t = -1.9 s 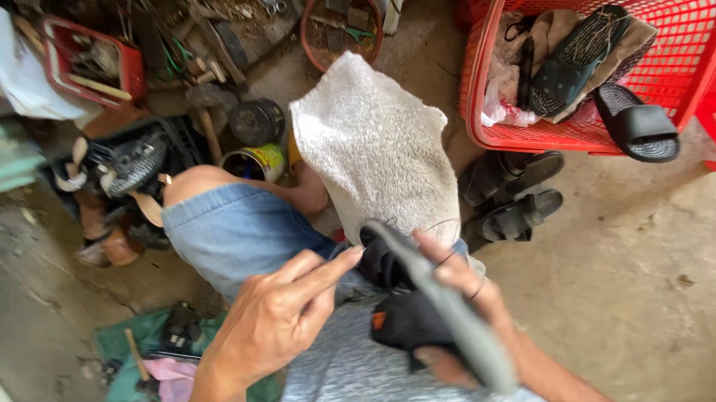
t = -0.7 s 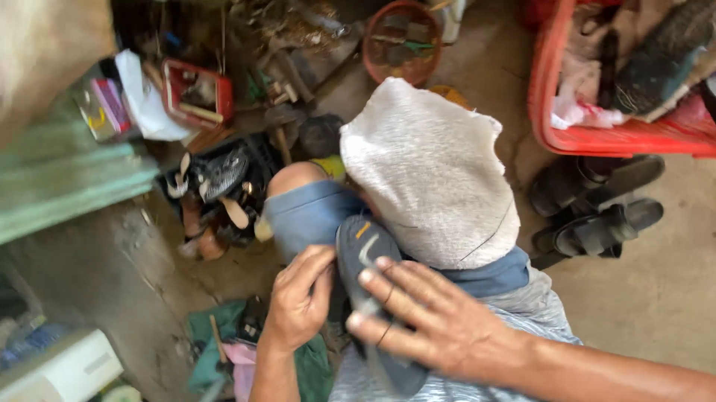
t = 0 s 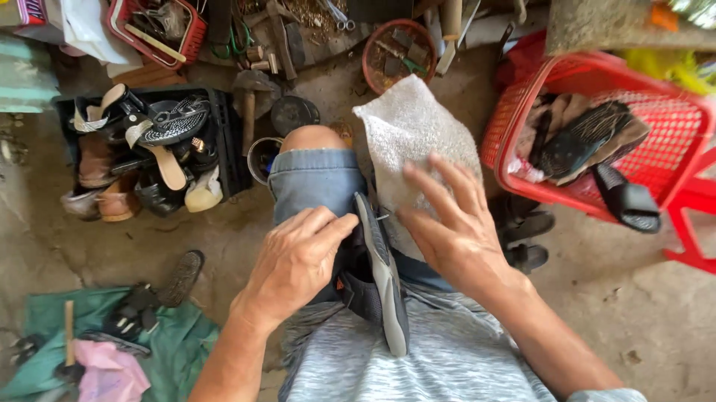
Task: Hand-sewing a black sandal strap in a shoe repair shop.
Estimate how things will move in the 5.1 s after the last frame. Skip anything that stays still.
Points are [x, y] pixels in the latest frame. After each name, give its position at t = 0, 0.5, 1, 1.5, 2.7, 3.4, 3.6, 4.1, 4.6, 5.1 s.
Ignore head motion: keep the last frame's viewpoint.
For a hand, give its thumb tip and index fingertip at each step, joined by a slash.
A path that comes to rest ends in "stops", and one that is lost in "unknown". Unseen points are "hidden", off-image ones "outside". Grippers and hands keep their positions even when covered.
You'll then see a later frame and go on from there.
black sandal with grey sole: [378, 275] [380, 273] [386, 265] [379, 262] [392, 263] [407, 267] [406, 267] [408, 270] [407, 271] [407, 265]
metal stitching awl: [378, 218] [361, 223] [344, 228] [277, 254] [368, 258] [394, 224] [354, 228] [354, 222] [388, 235] [290, 235]
black sewing thread: [424, 194] [398, 219] [407, 217] hidden [435, 246] [434, 234] [432, 237] [385, 215] [426, 202] [346, 224]
left hand: [339, 231]/[354, 219] [362, 235]/[370, 222] [370, 240]/[317, 242] [291, 259]/[254, 276] [361, 242]/[337, 255] [368, 189]/[372, 208] [366, 230]/[367, 232] [370, 218]/[366, 220] [373, 194]/[389, 193] [324, 233]/[328, 239]
right hand: [401, 221]/[403, 215] [402, 227]/[394, 211] [415, 224]/[402, 184] [361, 251]/[355, 203] [461, 240]/[439, 248] [417, 270]/[424, 215] [412, 274]/[421, 213] [389, 223]/[382, 211] [397, 133]/[384, 132] [452, 247]/[467, 257]

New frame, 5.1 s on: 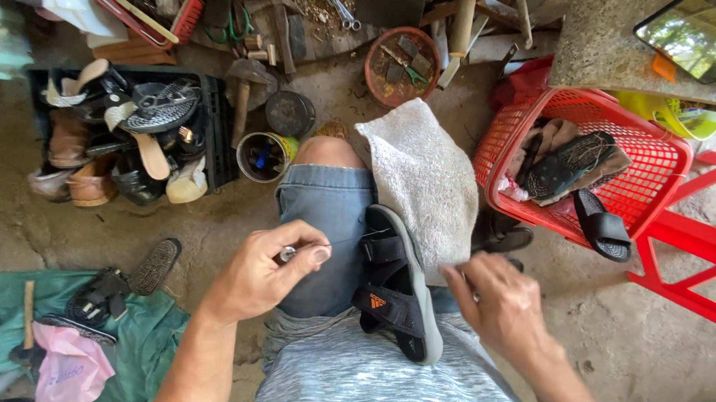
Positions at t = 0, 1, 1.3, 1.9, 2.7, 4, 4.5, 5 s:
black sandal with grey sole: [401, 285] [398, 284] [400, 283] [417, 300] [421, 301] [439, 303] [498, 292] [504, 272]
metal stitching awl: [288, 254] [374, 263] [385, 260] outside [398, 346] [470, 292] [444, 262] [434, 268]
black sewing thread: [345, 242] hidden hidden hidden hidden [405, 206] stops
left hand: [323, 254]/[326, 258] [358, 251]/[366, 245] [377, 244]/[386, 242] [465, 364]/[471, 328] [423, 313]/[425, 274] [405, 302]/[456, 273] [404, 287]/[448, 250] [412, 288]/[450, 258]
right hand: [446, 272]/[460, 282] [420, 310]/[427, 255] [431, 312]/[434, 271] [461, 324]/[428, 289] [444, 281]/[420, 276] [469, 279]/[432, 270] [649, 325]/[535, 249] [561, 295]/[550, 241]

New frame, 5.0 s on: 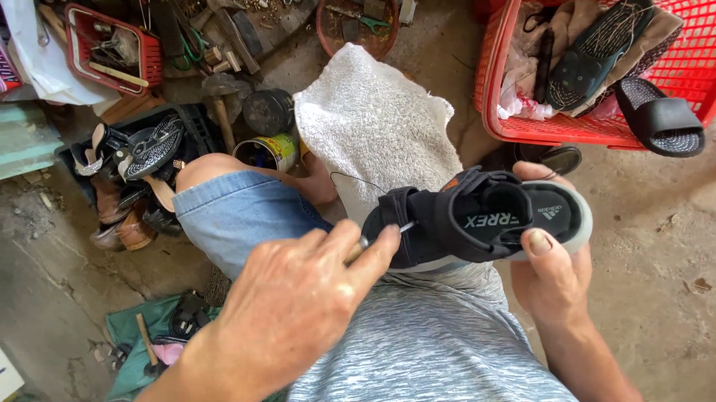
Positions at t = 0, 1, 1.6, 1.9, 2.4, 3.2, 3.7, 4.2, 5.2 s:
black sandal with grey sole: [475, 221] [473, 212] [471, 212] [472, 212] [473, 223] [332, 278] [341, 276] [336, 282] [325, 278]
metal stitching awl: [369, 242] [353, 230] [368, 212] [373, 209] [378, 217] hidden hidden hidden hidden
black sewing thread: [349, 179] [349, 179] [349, 179] [349, 179] [349, 179] [426, 223] [427, 220] [424, 219] [382, 240]
left hand: [346, 269]/[388, 226] [339, 268]/[369, 215] [359, 237]/[381, 206] [354, 240]/[379, 202] [358, 247]/[387, 210] [288, 242]/[302, 221] [290, 235]/[307, 219] [287, 234]/[302, 220] [286, 255]/[289, 253]
right hand: [530, 236]/[525, 171] [532, 203]/[511, 152] [529, 199]/[508, 147] [530, 198]/[507, 149] [506, 239]/[484, 180] [335, 336]/[313, 277] [357, 299]/[321, 285] [352, 296]/[313, 294] [455, 193]/[446, 186]

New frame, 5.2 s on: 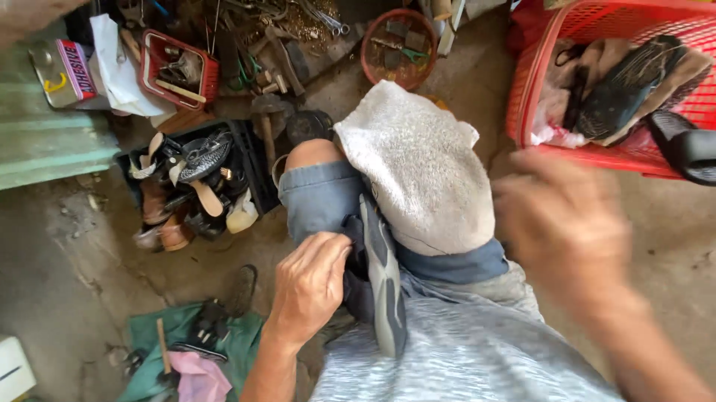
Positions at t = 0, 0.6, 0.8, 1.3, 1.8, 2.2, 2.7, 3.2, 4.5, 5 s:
black sandal with grey sole: [376, 277] [386, 272] [384, 271] [389, 272] [389, 267] [391, 268] [391, 268] [363, 289] [417, 261] [427, 259]
metal stitching awl: hidden hidden hidden hidden [347, 248] [314, 285] [315, 277] hidden [390, 224] [418, 223]
black sewing thread: [431, 246] [392, 232] [382, 257] [367, 192] [351, 231] [340, 258] [343, 255] hidden [460, 209] hidden
left hand: [344, 249]/[347, 247] [354, 252]/[352, 256] [359, 253]/[355, 248] [373, 246]/[358, 251] [368, 250]/[336, 263] [326, 292]/[304, 313] [318, 277]/[315, 301] [324, 285]/[314, 308] [373, 214]/[399, 184] [399, 211]/[428, 182]
right hand: [513, 199]/[504, 191] [403, 252]/[401, 244] [431, 272]/[424, 275] [401, 236]/[371, 216] [401, 222]/[360, 221] [392, 226]/[361, 209] [463, 273]/[432, 265] [336, 266]/[331, 253] [494, 196]/[485, 214] [433, 275]/[423, 254]

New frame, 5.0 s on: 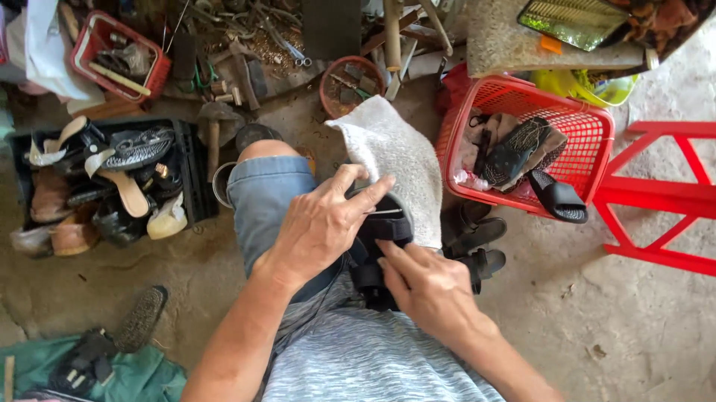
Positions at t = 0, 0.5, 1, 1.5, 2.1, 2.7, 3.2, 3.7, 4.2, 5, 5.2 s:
black sandal with grey sole: [383, 246] [377, 242] [372, 249] [352, 289] [362, 282] [366, 250] [354, 241] [346, 239] [342, 241] [342, 250] [340, 249]
metal stitching awl: [378, 212] [376, 212] [338, 232] [295, 257] [280, 259] [271, 245] [290, 231] [302, 254] [303, 261] [261, 257] [274, 282]
black sewing thread: hidden hidden hidden [384, 254] [366, 242] [345, 229] hidden hidden hidden hidden hidden
left hand: [361, 203]/[390, 176] [365, 188]/[371, 186] [368, 221]/[382, 186] [328, 259]/[339, 261] [306, 263]/[336, 221] [310, 244]/[323, 247] [322, 218]/[329, 213] [325, 257]/[336, 249] [312, 246]/[316, 234] [291, 241]/[299, 224] [309, 265]/[321, 260]
right hand: [387, 261]/[380, 241] [376, 259]/[373, 237] [383, 280]/[372, 259] [357, 321]/[364, 310] [382, 294]/[400, 306] [384, 272]/[378, 257] [368, 261]/[357, 231] [359, 252]/[350, 240] [355, 251]/[346, 240] [369, 264]/[362, 258] [372, 274]/[362, 254]

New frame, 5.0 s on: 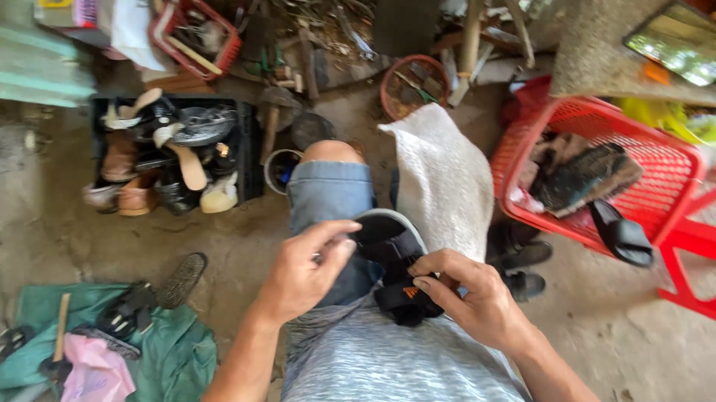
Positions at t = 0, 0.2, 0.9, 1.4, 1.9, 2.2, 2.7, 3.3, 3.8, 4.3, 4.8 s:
black sandal with grey sole: [397, 264] [397, 263] [401, 257] [405, 253] [403, 264] [391, 259] [400, 256] [402, 257] [406, 257] [406, 253] [435, 290]
metal stitching awl: [318, 258] [330, 287] [363, 280] [364, 273] [344, 284] [330, 274] [361, 262] [377, 270] [384, 268] [377, 272] [311, 371]
black sewing thread: hidden hidden hidden hidden hidden hidden [440, 245] [451, 239] [463, 234] [468, 229] [498, 268]
left hand: [349, 247]/[358, 230] [366, 276]/[377, 272] [395, 267]/[399, 274] [399, 272]/[401, 275] [376, 276]/[384, 275] [350, 262]/[365, 257] [366, 259]/[381, 250] [369, 265]/[390, 255] [384, 260]/[405, 259] [385, 267]/[404, 259] [358, 346]/[362, 314]
right hand: [423, 282]/[416, 275] [426, 294]/[418, 272] [417, 318]/[420, 280] [397, 333]/[392, 299] [420, 279]/[434, 262] [395, 281]/[424, 221] [468, 249]/[481, 276] [445, 245]/[442, 212] [428, 264]/[431, 252] [413, 269]/[431, 249] [489, 299]/[475, 267]

